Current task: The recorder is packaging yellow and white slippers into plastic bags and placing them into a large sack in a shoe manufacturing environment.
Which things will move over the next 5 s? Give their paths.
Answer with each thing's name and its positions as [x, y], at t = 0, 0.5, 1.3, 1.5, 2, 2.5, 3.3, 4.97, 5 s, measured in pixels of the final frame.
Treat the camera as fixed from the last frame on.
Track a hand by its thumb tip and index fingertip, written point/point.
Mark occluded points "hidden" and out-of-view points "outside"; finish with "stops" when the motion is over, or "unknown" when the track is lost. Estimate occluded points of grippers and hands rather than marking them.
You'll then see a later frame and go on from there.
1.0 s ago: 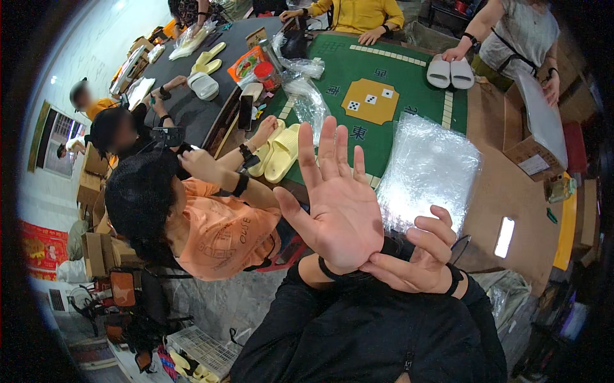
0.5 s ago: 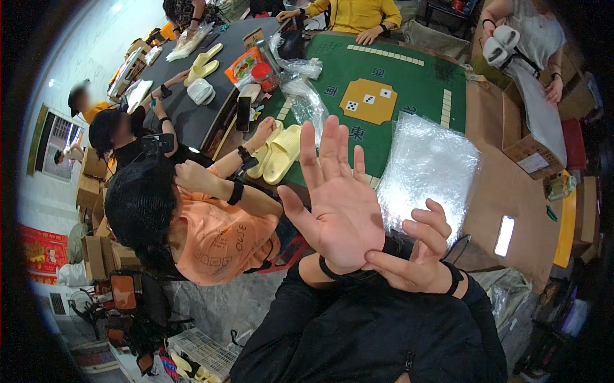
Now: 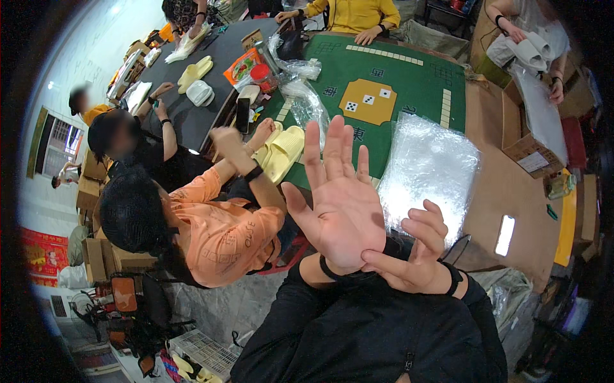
right hand: [369, 262]/[367, 262] [369, 267]/[372, 266] [366, 268]/[363, 270] [367, 267]/[363, 271] [358, 276]/[373, 247] [361, 273]/[362, 268] [365, 276]/[362, 278] [372, 261]/[370, 245] [373, 260]/[372, 244]

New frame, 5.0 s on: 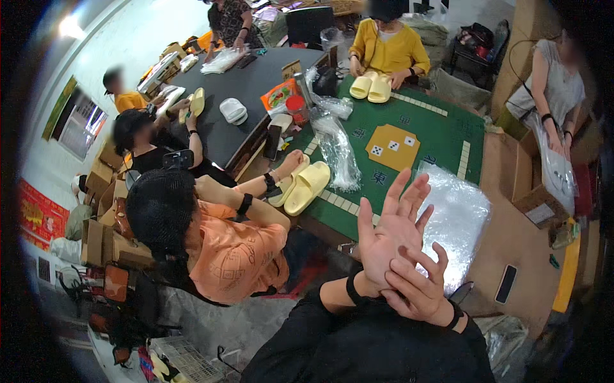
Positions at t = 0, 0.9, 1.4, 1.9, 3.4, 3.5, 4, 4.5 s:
left hand: [362, 199]/[408, 171] [361, 193]/[400, 166] [354, 193]/[391, 166] [341, 192]/[374, 161] [351, 157]/[326, 147] [318, 150]/[303, 137] [280, 112]/[268, 117] [307, 144]/[314, 141]
right hand: [387, 292]/[389, 277] [382, 299]/[392, 257] [387, 302]/[392, 260] [384, 303]/[388, 257] [423, 266]/[423, 257] [425, 260]/[424, 251] [427, 247]/[426, 237] [448, 264]/[456, 256]

